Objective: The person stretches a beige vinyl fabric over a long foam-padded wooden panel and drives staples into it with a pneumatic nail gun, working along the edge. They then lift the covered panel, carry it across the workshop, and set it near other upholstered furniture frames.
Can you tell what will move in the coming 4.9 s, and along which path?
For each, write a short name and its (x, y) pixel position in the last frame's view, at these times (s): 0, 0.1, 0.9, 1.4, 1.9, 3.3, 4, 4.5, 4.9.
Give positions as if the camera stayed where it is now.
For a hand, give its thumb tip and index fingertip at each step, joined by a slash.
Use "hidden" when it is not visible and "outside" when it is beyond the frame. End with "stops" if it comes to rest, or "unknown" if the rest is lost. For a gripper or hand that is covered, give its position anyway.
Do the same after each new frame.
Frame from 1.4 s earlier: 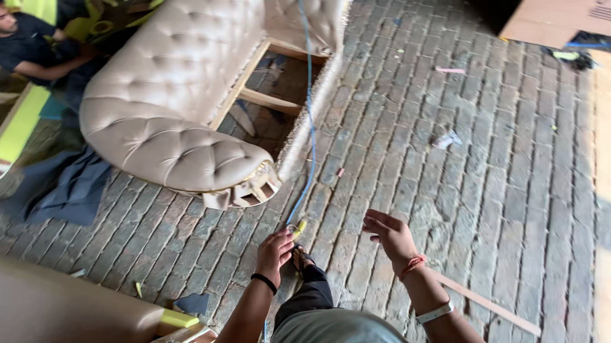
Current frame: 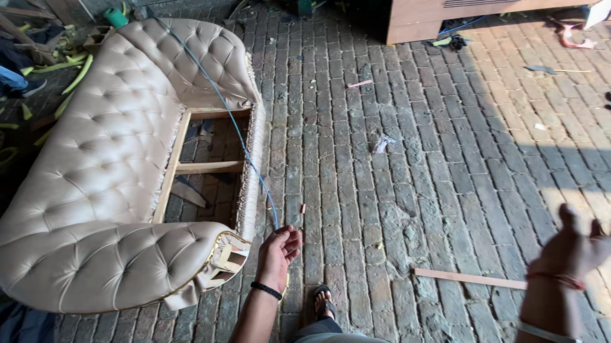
left hand: (287, 234)/(293, 229) (285, 228)/(291, 224) (353, 150)/(358, 150) (361, 124)/(365, 124) (395, 78)/(399, 79) (407, 54)/(410, 54) (416, 56)/(418, 57) (462, 37)/(465, 39) (434, 48)/(436, 49)
right hand: (563, 215)/(596, 212) (570, 214)/(580, 212) (561, 168)/(577, 160) (486, 135)/(486, 130) (517, 116)/(522, 115) (497, 55)/(514, 47) (505, 52)/(519, 46) (543, 65)/(541, 66) (506, 63)/(502, 63)

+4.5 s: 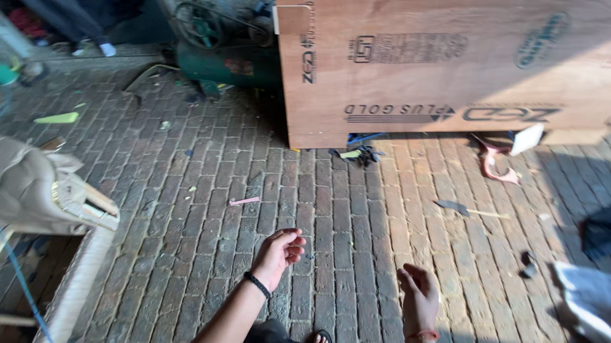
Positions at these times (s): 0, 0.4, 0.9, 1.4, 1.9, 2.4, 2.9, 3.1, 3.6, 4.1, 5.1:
left hand: (289, 237)/(296, 235) (273, 226)/(279, 225) (348, 173)/(352, 175) (353, 124)/(355, 127) (343, 123)/(346, 124) (389, 93)/(394, 95) (450, 105)/(454, 107) (488, 106)/(492, 109) (549, 113)/(552, 117) outside outside
right hand: (399, 273)/(402, 267) (364, 252)/(365, 245) (407, 217)/(407, 215) (414, 146)/(409, 148) (403, 126)/(399, 127) (450, 148)/(451, 150) (520, 147)/(517, 147) (560, 148)/(555, 148) outside/(610, 164) outside outside

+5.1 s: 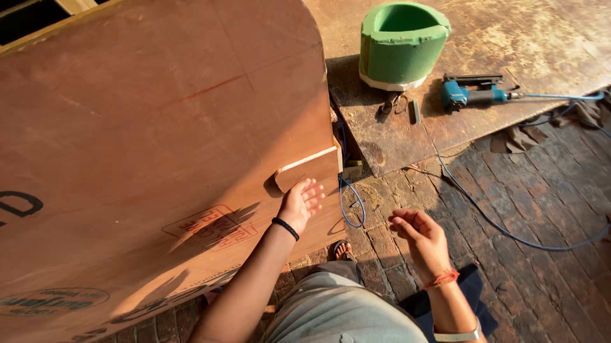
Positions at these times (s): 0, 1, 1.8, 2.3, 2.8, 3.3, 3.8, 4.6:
left hand: (307, 181)/(314, 183) (297, 232)/(299, 226) (272, 304)/(273, 293) outside outside outside outside outside
right hand: (399, 220)/(394, 214) (292, 168)/(283, 156) (283, 161)/(279, 142) (229, 245)/(221, 232) (138, 321)/(128, 314) outside outside outside

